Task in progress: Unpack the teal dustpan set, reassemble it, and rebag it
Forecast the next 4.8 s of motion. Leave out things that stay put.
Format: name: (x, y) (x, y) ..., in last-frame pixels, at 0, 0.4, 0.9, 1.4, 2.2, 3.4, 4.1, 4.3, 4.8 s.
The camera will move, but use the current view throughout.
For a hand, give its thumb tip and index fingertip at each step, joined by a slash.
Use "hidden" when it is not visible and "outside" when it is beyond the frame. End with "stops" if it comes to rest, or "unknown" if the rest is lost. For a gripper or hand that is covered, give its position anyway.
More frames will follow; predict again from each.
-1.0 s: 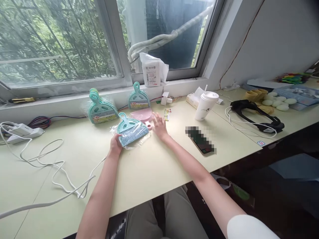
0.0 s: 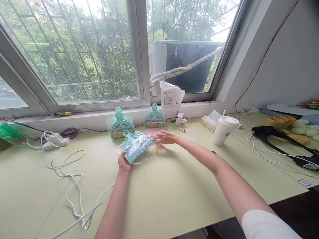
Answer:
teal dustpan: (136, 145) (137, 145) (137, 145) (139, 145) (153, 145) (160, 143) (154, 146) (151, 147) (163, 159)
teal brush with blue bristles: (137, 145) (137, 145) (138, 145) (139, 144) (154, 145) (161, 142) (155, 145) (152, 145) (162, 155)
clear plastic bag: (137, 149) (138, 149) (137, 148) (138, 148) (151, 149) (115, 147) (116, 152) stops
bagged pink dustpan set: (154, 133) (153, 122) (153, 121) (155, 118) stops
left hand: (128, 152)/(128, 146) (129, 151)/(129, 146) (130, 151)/(130, 147) (131, 150)/(133, 144) (145, 150)/(146, 145) (130, 147)/(124, 142) (148, 148)/(148, 146) (144, 147)/(143, 146) (156, 153)/(157, 157)
right hand: (161, 140)/(156, 142) (158, 114)/(157, 111) (158, 128)/(153, 125) (157, 135)/(154, 132) (163, 148)/(166, 146) (168, 145)/(171, 143) (161, 150)/(163, 147) (162, 151)/(161, 149) (162, 151)/(163, 151)

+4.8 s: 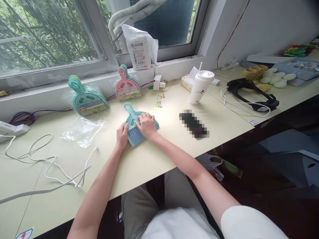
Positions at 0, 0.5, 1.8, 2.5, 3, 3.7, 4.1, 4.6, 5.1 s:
teal dustpan: (138, 127) (123, 126) (134, 131) (150, 127) (146, 131) (145, 129) (139, 121) (124, 114) (126, 116)
teal brush with blue bristles: (136, 124) (152, 116) (155, 114) (148, 124) (145, 129) (143, 127) (139, 119) (125, 112) (126, 114)
colorful paper label: (160, 100) (160, 100) (160, 100) (160, 100) (160, 100) (160, 100) (160, 100) (160, 98) (158, 109)
left hand: (129, 123)/(131, 127) (111, 126)/(113, 126) (122, 129)/(118, 135) (134, 127)/(136, 119) (133, 125)/(136, 123) (131, 123)/(132, 118) (138, 122)/(138, 119) (122, 118)/(120, 116) (122, 119)/(120, 116)
right hand: (135, 120)/(138, 120) (153, 109)/(154, 111) (154, 109)/(156, 108) (143, 121)/(145, 121) (138, 125)/(140, 124) (137, 124)/(139, 124) (145, 113)/(143, 112) (154, 106)/(156, 101) (158, 114)/(156, 111)

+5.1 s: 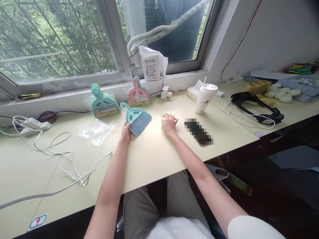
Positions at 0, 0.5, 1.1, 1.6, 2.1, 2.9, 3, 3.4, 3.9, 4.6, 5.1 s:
teal dustpan: (136, 119) (136, 119) (137, 120) (146, 121) (143, 120) (142, 118) (142, 118) (143, 119) (148, 117) (143, 124) (144, 123)
teal brush with blue bristles: (137, 118) (137, 118) (138, 119) (144, 119) (142, 119) (142, 117) (142, 117) (142, 118) (146, 115) (142, 123) (143, 122)
clear plastic bag: (97, 131) (97, 131) (97, 131) (97, 131) (97, 131) (97, 131) (97, 131) (97, 131) (106, 129) (115, 125) (121, 115)
colorful paper label: (165, 116) (168, 117) (164, 116) (153, 119) (150, 121) (148, 121) (147, 121) (147, 122) (151, 119) (149, 125) (149, 124)
left hand: (133, 123)/(131, 120) (132, 122)/(130, 120) (133, 122)/(131, 119) (144, 122)/(142, 121) (145, 126)/(138, 118) (143, 126)/(140, 120) (143, 126)/(140, 120) (137, 120)/(139, 118) (124, 129)/(125, 126) (124, 127)/(127, 122) (130, 126)/(134, 120)
right hand: (165, 120)/(164, 118) (163, 121)/(159, 117) (159, 121)/(158, 120) (145, 126)/(146, 118) (147, 126)/(147, 117) (151, 120)/(159, 113) (150, 120)/(151, 117) (149, 122)/(148, 121) (154, 119)/(153, 119) (149, 124)/(149, 124) (150, 123)/(150, 123)

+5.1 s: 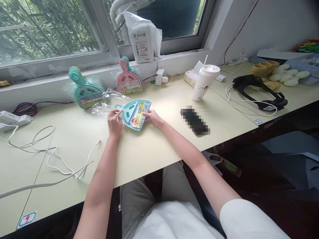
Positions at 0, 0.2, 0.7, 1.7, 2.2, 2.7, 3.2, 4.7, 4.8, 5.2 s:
teal dustpan: (135, 114) (137, 110) (134, 114) (135, 111) (136, 107) (133, 110) (135, 107) (121, 119) (129, 110) (136, 105)
teal brush with blue bristles: (134, 112) (136, 108) (133, 113) (134, 109) (135, 106) (132, 108) (134, 106) (120, 117) (129, 108) (136, 104)
clear plastic bag: (108, 105) (103, 107) (116, 106) (121, 101) (128, 103) (125, 104) (132, 107) (125, 119) (130, 112) (137, 108)
colorful paper label: (140, 115) (142, 111) (139, 115) (139, 114) (141, 111) (137, 112) (140, 111) (130, 124) (134, 116) (141, 112)
left hand: (119, 117)/(123, 110) (115, 119)/(117, 109) (121, 120)/(124, 107) (121, 111)/(113, 106) (134, 114)/(133, 111) (124, 111)/(129, 108) (132, 114)/(127, 110) unknown
right hand: (141, 113)/(141, 113) (145, 110)/(144, 109) (142, 113)/(141, 113) (141, 112)/(140, 112) (142, 110)/(142, 110) (140, 110)/(141, 110) (141, 109)/(143, 109) (133, 118)/(133, 116) (138, 112)/(139, 111) (143, 108)/(144, 108)

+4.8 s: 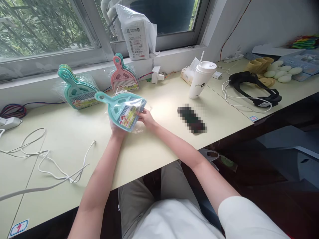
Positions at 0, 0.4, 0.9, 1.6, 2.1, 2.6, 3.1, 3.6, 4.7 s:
teal dustpan: (125, 110) (132, 105) (134, 104) (135, 101) (133, 102) (124, 105) (129, 109) (132, 107) (133, 100)
teal brush with blue bristles: (124, 108) (131, 103) (134, 102) (134, 100) (132, 100) (123, 104) (128, 107) (131, 106) (132, 98)
clear plastic bag: (125, 112) (132, 107) (135, 106) (135, 105) (133, 105) (126, 107) (128, 110) (131, 110) (132, 102)
colorful paper label: (130, 116) (137, 111) (139, 111) (139, 110) (137, 111) (127, 109) (131, 113) (135, 114) (135, 109)
left hand: (116, 109)/(127, 104) (131, 115)/(127, 110) (132, 115)/(126, 107) (132, 115)/(126, 106) (130, 114)/(125, 106) (119, 114)/(119, 111) (122, 114)/(123, 113) unknown
right hand: (133, 112)/(135, 110) (138, 108)/(140, 107) (148, 100)/(146, 103) (145, 100)/(145, 103) (140, 106)/(143, 105) (145, 105)/(143, 104) (145, 104)/(142, 105) (145, 105)/(145, 102) (145, 104)/(146, 100)

